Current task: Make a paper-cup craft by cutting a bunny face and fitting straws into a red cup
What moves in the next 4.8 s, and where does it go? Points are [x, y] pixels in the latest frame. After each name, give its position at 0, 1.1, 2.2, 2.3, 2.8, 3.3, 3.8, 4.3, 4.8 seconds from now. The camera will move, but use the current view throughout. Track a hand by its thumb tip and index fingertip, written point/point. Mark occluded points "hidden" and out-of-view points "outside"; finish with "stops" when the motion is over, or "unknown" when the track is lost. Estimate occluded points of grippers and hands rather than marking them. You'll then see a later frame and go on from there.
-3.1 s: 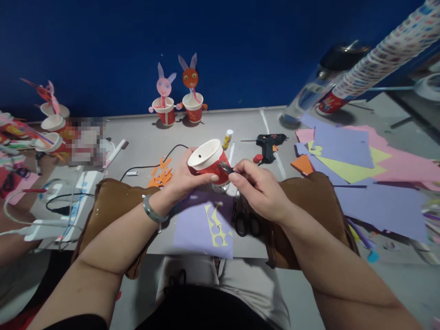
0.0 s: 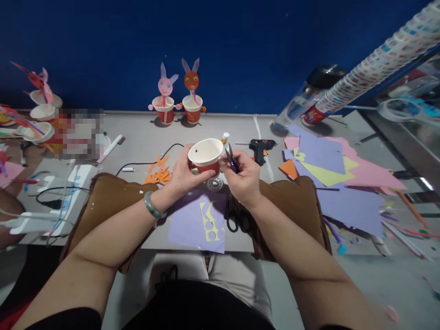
red paper cup: [206, 158] [205, 158] [214, 160] [215, 159] [212, 160] [211, 155] [212, 150] [212, 145] [211, 144]
small black thread snips: [232, 159] [269, 146] [230, 165] [230, 165] [233, 165] [234, 163] [232, 164] [218, 162] [217, 162]
left hand: [218, 172]/[202, 151] [212, 168]/[207, 147] [212, 168]/[210, 168] [213, 168]/[209, 167] [207, 160]/[203, 163] [207, 163]/[203, 163] [206, 161]/[205, 160] [204, 156]/[202, 156] [205, 156]/[200, 157]
right hand: [219, 160]/[221, 162] [270, 135]/[258, 142] [216, 171]/[215, 148] [216, 170]/[215, 149] [217, 169]/[217, 153] [220, 163]/[222, 146] [220, 168]/[226, 160] [214, 166]/[220, 164] [214, 165]/[220, 166]

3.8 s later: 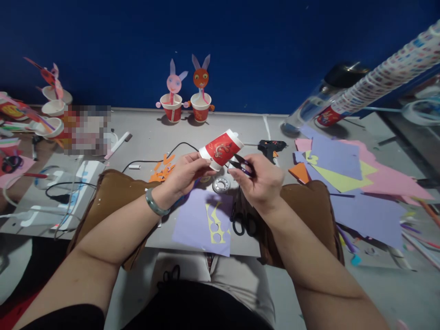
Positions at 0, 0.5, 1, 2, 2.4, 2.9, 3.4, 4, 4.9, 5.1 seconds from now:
red paper cup: [221, 150] [221, 145] [220, 144] [213, 141] [218, 146] [225, 163] [222, 156] [211, 158] stops
small black thread snips: [242, 166] [226, 163] [225, 163] [225, 164] [231, 161] [240, 160] [240, 157] [232, 163] [234, 170] [235, 172]
left hand: [214, 161]/[213, 160] [212, 156]/[210, 156] [214, 156]/[208, 157] [216, 160]/[206, 165] [212, 157]/[200, 160] [217, 161]/[209, 159] [214, 157]/[200, 141] [216, 156]/[204, 140] [218, 164]/[207, 141] [218, 164]/[209, 144]
right hand: [229, 169]/[235, 161] [223, 166]/[227, 165] [223, 166]/[228, 167] [222, 168]/[228, 171] [226, 165]/[233, 167] [215, 174]/[235, 163] [216, 164]/[239, 165] [219, 166]/[230, 171] [223, 171]/[235, 176] [223, 172]/[235, 179]

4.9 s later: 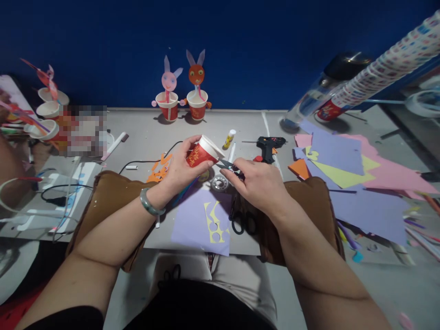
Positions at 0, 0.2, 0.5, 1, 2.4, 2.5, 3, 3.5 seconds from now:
red paper cup: [203, 155] [205, 157] [210, 161] [213, 163] [213, 163] [214, 163] [205, 151] [160, 121]
small black thread snips: [232, 168] [232, 170] [232, 167] [230, 164] [246, 158] [244, 156] [242, 166] [207, 193]
left hand: [215, 162]/[203, 139] [215, 163]/[206, 142] [215, 158]/[210, 146] [215, 156]/[213, 152] [214, 157]/[206, 139] [214, 159]/[208, 139] [215, 165]/[201, 140] [172, 126]/[150, 108]
right hand: [220, 169]/[233, 174] [221, 170]/[233, 177] [221, 167]/[234, 179] [222, 165]/[231, 176] [231, 158]/[238, 151] [230, 158]/[234, 151] [232, 164]/[231, 150] [207, 197]/[208, 194]

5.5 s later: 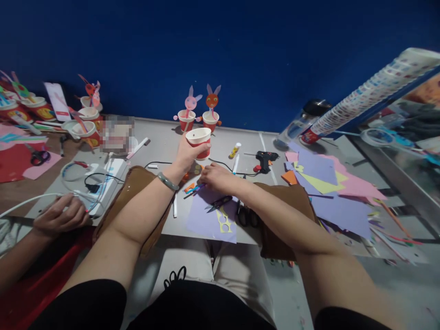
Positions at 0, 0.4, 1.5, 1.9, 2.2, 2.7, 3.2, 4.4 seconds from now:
red paper cup: [199, 143] [208, 147] [218, 154] [212, 149] [214, 151] [206, 142] [149, 178] [156, 174]
bunch of colored straws: [195, 189] [239, 136] [263, 133] [347, 245] [403, 320] [254, 157] [241, 160] [243, 162]
left hand: [212, 144]/[203, 135] [219, 154]/[207, 139] [231, 168]/[219, 141] [229, 160]/[213, 139] [228, 162]/[213, 143] [220, 154]/[207, 137] [156, 178]/[157, 168] [163, 174]/[163, 172]
right hand: [206, 184]/[204, 186] [243, 145]/[238, 144] [264, 126]/[270, 134] unknown

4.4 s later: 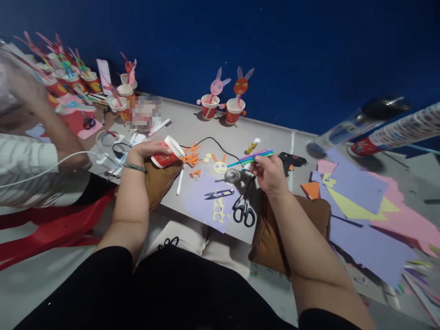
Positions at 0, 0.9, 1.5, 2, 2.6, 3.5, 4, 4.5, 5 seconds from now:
red paper cup: [167, 153] [158, 157] [167, 146] [238, 142] [231, 147] [237, 153] [239, 152] [242, 154] [242, 156]
bunch of colored straws: [252, 159] [220, 173] [187, 167] [266, 150] [267, 142] [250, 154] [248, 156] [250, 156] [254, 154]
left hand: [172, 154]/[174, 153] [162, 154]/[168, 152] [173, 145]/[174, 146] [242, 146]/[245, 134] [238, 162]/[233, 137] [240, 167]/[243, 144] [241, 167]/[243, 143] [239, 169]/[243, 135] [240, 147]/[234, 148]
right hand: [252, 156]/[258, 157] [217, 168]/[218, 168] [189, 156]/[188, 155] [276, 139]/[271, 140] [267, 138]/[271, 144] [249, 148]/[252, 152] [246, 148]/[250, 154] [244, 148]/[250, 155] [245, 148]/[250, 151]

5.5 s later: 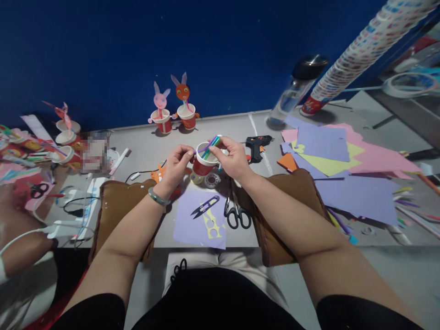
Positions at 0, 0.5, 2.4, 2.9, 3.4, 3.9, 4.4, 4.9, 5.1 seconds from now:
red paper cup: [204, 160] [201, 167] [195, 170] [198, 173] [202, 167] [202, 166] [204, 170] stops
bunch of colored straws: [210, 148] [206, 151] [192, 160] [194, 162] [194, 163] [192, 164] [197, 167] stops
left hand: [194, 150]/[193, 155] [195, 150]/[192, 156] [198, 156]/[194, 156] [200, 158]/[198, 156] [199, 155]/[197, 152] [202, 168]/[194, 164] [206, 171]/[200, 168] [209, 167]/[203, 164] [211, 168]/[206, 165]
right hand: [208, 147]/[206, 145] [204, 151]/[198, 149] unknown

